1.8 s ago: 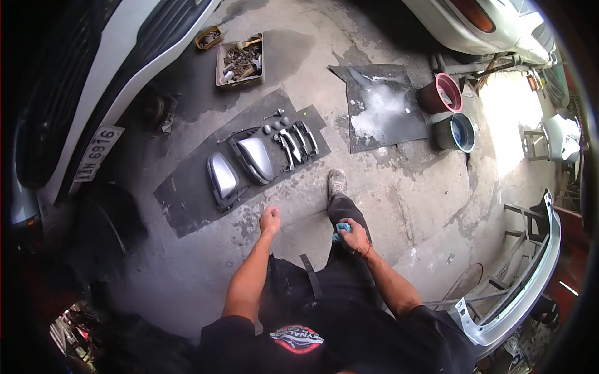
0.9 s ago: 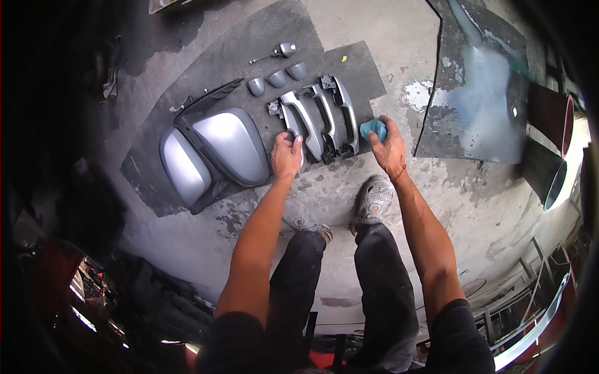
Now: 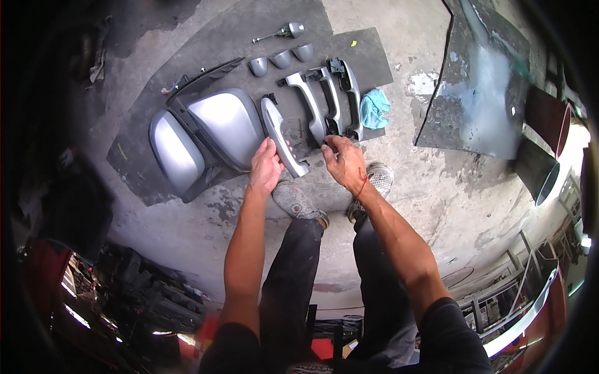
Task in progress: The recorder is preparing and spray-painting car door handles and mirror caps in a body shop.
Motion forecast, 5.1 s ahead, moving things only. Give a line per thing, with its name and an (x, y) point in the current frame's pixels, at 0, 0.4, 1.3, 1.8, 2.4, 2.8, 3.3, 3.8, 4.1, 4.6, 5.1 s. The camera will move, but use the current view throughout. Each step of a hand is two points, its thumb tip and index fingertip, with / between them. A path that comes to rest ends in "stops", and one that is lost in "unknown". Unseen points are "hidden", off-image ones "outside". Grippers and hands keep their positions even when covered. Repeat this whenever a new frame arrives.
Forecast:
light blue cloth: (374, 108) (374, 108) (354, 184) (384, 91) (369, 73) stops
silver car door handle: (280, 138) (271, 160) (313, 192) (354, 217) (245, 233) (289, 215) (270, 215) (262, 225) (266, 223) (257, 224) (252, 223)
silver car door handle: (311, 106) (311, 106) (311, 106) (311, 106) (311, 106) (311, 106) (302, 100) (287, 121) (289, 118) (280, 123) (278, 113)
small silver handle end cap: (258, 66) (258, 66) (258, 66) (258, 66) (264, 63) (320, 224) (288, 211) (273, 215) (279, 218) (272, 218) (266, 217)
left hand: (270, 139)/(280, 134) (254, 155)/(278, 156) (293, 207)/(313, 202) (317, 249)/(334, 238) (262, 237)/(262, 216) (298, 219)/(313, 208) (278, 208)/(300, 200) (258, 216)/(277, 203) (260, 219)/(277, 208) (253, 219)/(270, 206) (250, 216)/(267, 204)
right hand: (327, 148)/(329, 140) (330, 148)/(331, 141) (363, 186)/(356, 171) (385, 85)/(395, 81) (253, 75)/(252, 62) (321, 240)/(307, 197) (309, 117)/(321, 102) (282, 136)/(294, 124) (285, 133)/(298, 122) (280, 121)/(281, 125) (293, 112)/(301, 105)

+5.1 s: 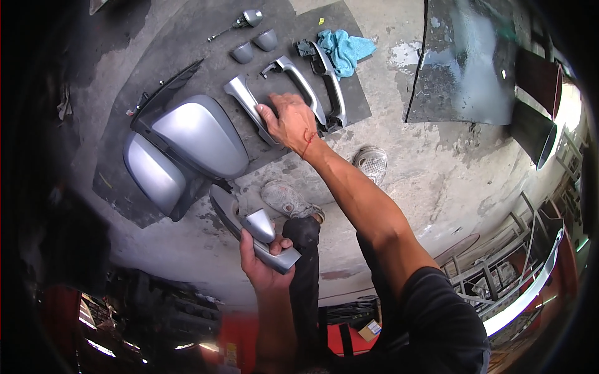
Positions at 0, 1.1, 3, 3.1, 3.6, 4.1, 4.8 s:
silver car door handle: (245, 234) (253, 229) (255, 229) (256, 228) (258, 230) (270, 246) outside
silver car door handle: (253, 110) (283, 122) (255, 124) stops
silver car door handle: (334, 84) (334, 84) (315, 83) (315, 84) (318, 97) (439, 226) outside
small silver handle end cap: (259, 225) (269, 222) (272, 224) (274, 223) (277, 223) (316, 248) outside
left hand: (239, 231)/(255, 216) (246, 229)/(264, 214) (251, 229)/(270, 216) (251, 228)/(270, 216) (254, 229)/(272, 216) (310, 253)/(312, 249) outside
right hand: (268, 107)/(276, 97) (296, 140)/(285, 117) (327, 110)/(343, 91) (324, 114)/(340, 93) (327, 125)/(324, 108) (447, 218)/(435, 230) outside

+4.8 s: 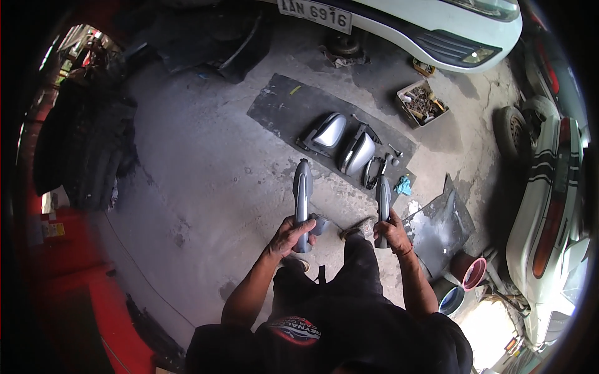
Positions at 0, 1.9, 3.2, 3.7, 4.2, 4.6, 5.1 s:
silver car door handle: (302, 203) (112, 276) (84, 260) (77, 245) (67, 219) (65, 209) (58, 178)
silver car door handle: (384, 208) hidden hidden (71, 227) (73, 214) (60, 192) (67, 178)
left hand: (312, 221)/(315, 225) (112, 283)/(115, 279) (84, 260)/(87, 262) (78, 246)/(78, 248) (68, 222)/(68, 222) (65, 209)/(66, 209) (59, 182)/(59, 181)
right hand: (378, 225)/(379, 215) (145, 220)/(142, 214) (106, 245)/(109, 242) (72, 229)/(74, 228) (72, 215)/(74, 215) (59, 193)/(62, 193) (66, 177)/(68, 179)

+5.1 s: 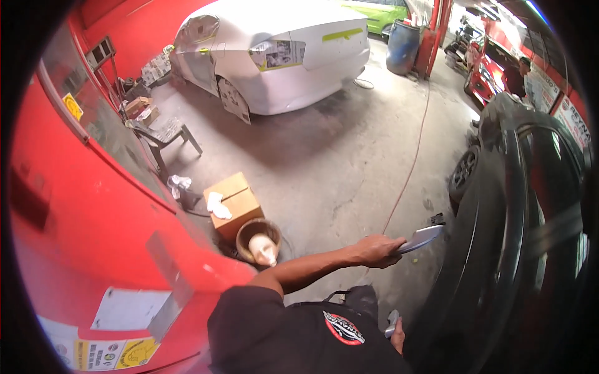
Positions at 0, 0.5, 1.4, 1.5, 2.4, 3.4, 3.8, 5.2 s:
silver car door handle: (416, 240) (418, 129) (408, 73) (410, 66) (368, 32) (325, 17) (310, 15) (279, 9)
silver car door handle: (392, 323) (433, 134) (440, 109) (440, 107) (386, 31) (345, 23) (314, 7) (288, 7)
left hand: (396, 260)/(400, 245) (335, 215)/(337, 212) (411, 74)/(408, 76) (413, 67)/(409, 69) (373, 33)/(372, 34) (328, 17)/(327, 18) (314, 14)/(313, 16) (279, 9)/(278, 10)
right hand: (401, 316)/(389, 321) (430, 137)/(433, 150) (472, 117)/(471, 120) (437, 102)/(437, 107) (383, 28)/(384, 31) (342, 22)/(344, 23) (314, 7)/(316, 9) (288, 6)/(289, 7)

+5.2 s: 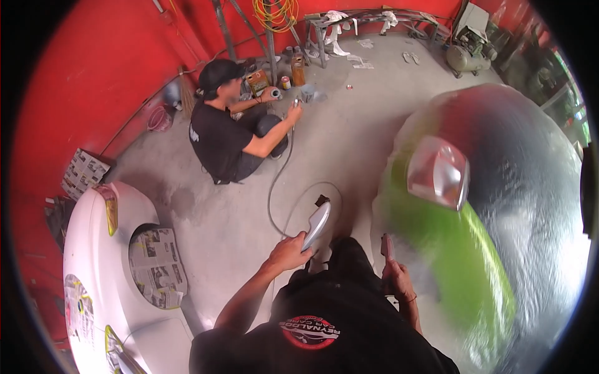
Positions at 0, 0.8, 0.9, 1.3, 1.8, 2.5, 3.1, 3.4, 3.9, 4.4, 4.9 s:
silver car door handle: (315, 227) (322, 82) (319, 72) (310, 58) (324, 71) (329, 68) (335, 38) (336, 38) (337, 43) (344, 45) (350, 35)
silver car door handle: (387, 259) (370, 56) (380, 52) (358, 29) (341, 29) (361, 34) (337, 28) (341, 35) (351, 37) (348, 34) (369, 39)
small silver handle end cap: hidden hidden hidden hidden hidden (341, 67) (351, 36) (350, 37) (348, 39) (353, 42) (362, 37)
left hand: (312, 249)/(303, 240) (330, 81)/(330, 87) (326, 68)/(325, 73) (299, 60)/(308, 55) (318, 76)/(320, 69) (327, 66)/(327, 68) (343, 35)/(343, 37) (347, 33)/(342, 38) (344, 38)/(345, 42) (351, 40)/(348, 44) (358, 33)/(355, 36)
right hand: (389, 259)/(384, 276) (372, 56)/(379, 67) (380, 50)/(387, 61) (356, 24)/(363, 32) (335, 28)/(341, 32) (353, 31)/(358, 37) (340, 28)/(344, 35) (340, 33)/(346, 43) (345, 36)/(348, 42) (348, 35)/(344, 38) (371, 42)/(370, 45)

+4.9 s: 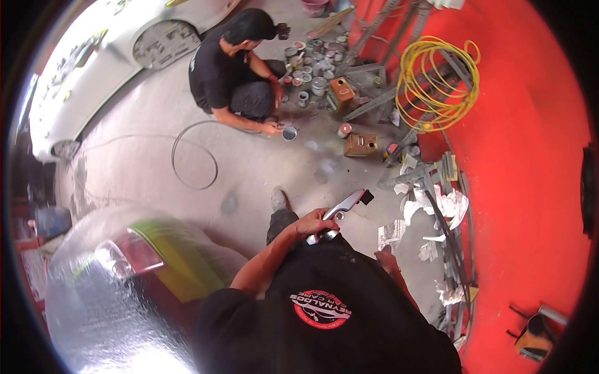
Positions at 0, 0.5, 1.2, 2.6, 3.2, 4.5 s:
silver car door handle: (339, 211) (351, 218) (347, 219) (295, 201) (264, 188) (289, 206)
silver car door handle: (387, 252) (382, 275) (384, 264) hidden (359, 256) hidden
left hand: (339, 226)/(337, 221) (346, 235)/(346, 228) (341, 238)/(341, 229) (289, 207)/(294, 196) (259, 201)/(256, 198) (285, 216)/(282, 210)
right hand: (378, 255)/(375, 253) (371, 273)/(375, 271) (375, 265)/(379, 261) (359, 285)/(358, 283) (349, 253)/(345, 250) (383, 239)/(379, 235)

